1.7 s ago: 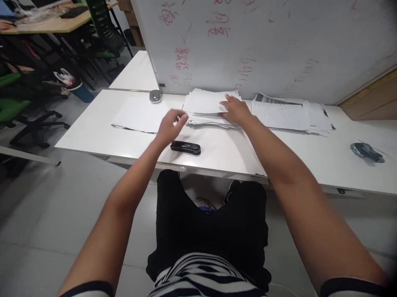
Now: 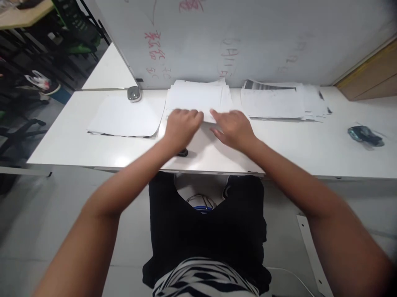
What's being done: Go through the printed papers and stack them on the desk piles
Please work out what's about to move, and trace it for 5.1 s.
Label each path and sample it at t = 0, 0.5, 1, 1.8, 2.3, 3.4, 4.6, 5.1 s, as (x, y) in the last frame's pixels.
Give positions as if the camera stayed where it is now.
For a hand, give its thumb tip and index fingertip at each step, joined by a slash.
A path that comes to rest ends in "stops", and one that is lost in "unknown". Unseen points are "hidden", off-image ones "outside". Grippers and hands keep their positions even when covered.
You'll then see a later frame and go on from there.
black stapler: (182, 153) (182, 153) (182, 153) (182, 153) (173, 151) (174, 148) (172, 149) (178, 151)
white sheets with sparse print: (200, 108) (244, 116) (230, 131) (213, 116) (242, 164) (226, 168) (209, 164) (207, 163)
left hand: (200, 120)/(203, 122) (224, 136)/(214, 110) (219, 138)/(217, 129) (211, 137)/(204, 126) (188, 158)/(179, 131) (174, 154)/(172, 147) (174, 155)/(172, 148) (187, 127)/(186, 135)
right hand: (214, 127)/(209, 111) (256, 140)/(250, 129) (233, 135)/(239, 122) (245, 153)/(274, 132) (258, 183)/(256, 178) (241, 179)/(241, 175) (225, 170)/(225, 166) (221, 168)/(219, 163)

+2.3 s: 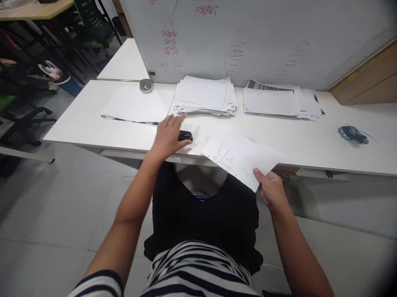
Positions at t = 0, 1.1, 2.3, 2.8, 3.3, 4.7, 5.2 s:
white sheets with sparse print: (241, 155) (227, 157) (212, 152) (208, 151) (209, 156) (269, 150) (275, 102)
left hand: (193, 143)/(187, 119) (180, 141)/(178, 135) (180, 142)/(179, 136) (195, 115)/(193, 123) (203, 128)/(200, 116) (179, 140)/(173, 133) (178, 136)/(172, 132)
right hand: (255, 169)/(253, 167) (240, 163)/(240, 162) (226, 155)/(226, 154) (222, 153)/(220, 151) (222, 154)/(221, 152) (294, 145)/(292, 145) (257, 91)/(258, 91)

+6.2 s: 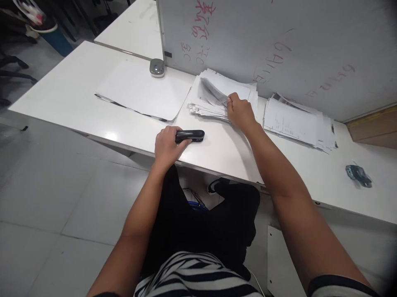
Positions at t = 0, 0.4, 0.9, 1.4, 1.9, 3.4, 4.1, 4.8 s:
sheets with portrait photo: (217, 92) (221, 85) (250, 138) (270, 143) (245, 136) (230, 176) (220, 188) (224, 195)
left hand: (188, 140)/(182, 133) (189, 140)/(183, 134) (218, 164)/(204, 137) (261, 156)/(244, 138) (233, 147)/(219, 132) (230, 193)/(224, 178) (211, 179)/(209, 175) (217, 186)/(211, 180)
right hand: (225, 100)/(225, 100) (231, 98)/(229, 104) (282, 170)/(269, 168) (279, 167)/(288, 157) (252, 163)/(268, 151) (245, 191)/(245, 181) (238, 199)/(236, 189) (245, 208)/(238, 197)

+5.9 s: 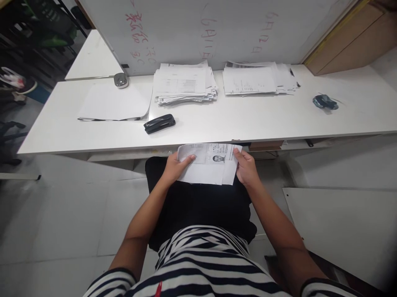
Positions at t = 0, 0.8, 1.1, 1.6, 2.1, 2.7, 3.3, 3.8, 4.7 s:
sheets with portrait photo: (208, 163) (209, 157) (215, 139) (199, 132) (194, 132) (194, 135) (190, 132) (239, 119) hidden
left hand: (194, 156)/(191, 154) (193, 147)/(190, 146) (167, 114)/(163, 119) (161, 114)/(162, 127) (171, 112)/(170, 107) (176, 112)/(174, 111) (161, 122)/(162, 124) (159, 121)/(161, 124) (159, 123)/(161, 127)
right hand: (235, 148)/(230, 148) (223, 155)/(222, 148) (226, 136)/(228, 133) (209, 128)/(212, 125) (204, 130)/(205, 126) (203, 130)/(206, 128) (202, 131)/(202, 127) (257, 114)/(261, 109) unknown

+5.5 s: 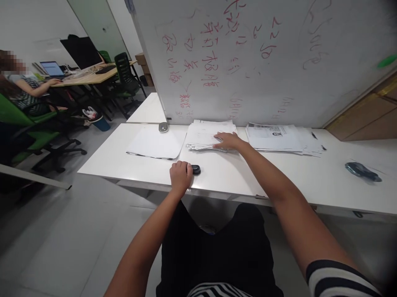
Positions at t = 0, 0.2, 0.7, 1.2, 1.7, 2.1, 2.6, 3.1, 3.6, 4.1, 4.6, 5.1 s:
black stapler: (192, 169) (193, 170) (193, 169) (194, 169) (194, 169) (194, 169) (191, 168) (184, 168) (184, 168) (184, 168) (184, 168) (191, 168)
printed sheets with dark header stripe: (211, 134) (209, 136) (208, 133) (209, 136) (210, 132) (209, 128) (213, 122) (237, 159) (229, 162) (231, 179) (237, 174) (249, 200)
left hand: (189, 165)/(189, 168) (189, 165)/(189, 168) (189, 165)/(189, 168) (190, 165)/(189, 168) (190, 165)/(190, 167) (190, 165)/(189, 168) (189, 166)/(188, 162) (216, 167)/(214, 166) (225, 174)/(216, 162) (219, 174)/(217, 174) (233, 185)/(232, 182) (192, 175)/(190, 163)
right hand: (213, 147)/(214, 137) (217, 143)/(216, 143) (218, 141)/(216, 142) (213, 146)/(214, 138) (215, 143)/(215, 138) (219, 135)/(221, 137) (233, 130)/(239, 137) (253, 171)/(257, 153) (245, 171)/(248, 166) (244, 177)/(246, 167) (244, 201)/(241, 192) (267, 221)/(261, 214)

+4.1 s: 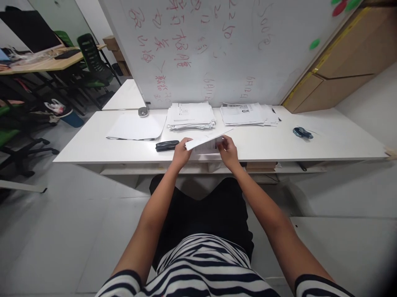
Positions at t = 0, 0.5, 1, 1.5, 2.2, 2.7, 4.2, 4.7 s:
printed sheets with dark header stripe: (205, 144) (209, 139) (221, 159) (208, 150) (206, 153) (201, 153) (202, 146) (227, 139)
left hand: (195, 143)/(195, 144) (207, 149)/(208, 149) (174, 149)/(171, 140) (174, 150)/(172, 144) (173, 151)/(172, 145) (174, 151)/(173, 145) (177, 145)/(172, 138) (172, 147)/(166, 143)
right hand: (217, 143)/(219, 136) (217, 160)/(215, 156) (234, 172)/(231, 171) (218, 162)/(217, 159) (218, 164)/(218, 160) (211, 162)/(209, 157) (219, 146)/(218, 146) (244, 141)/(243, 144)

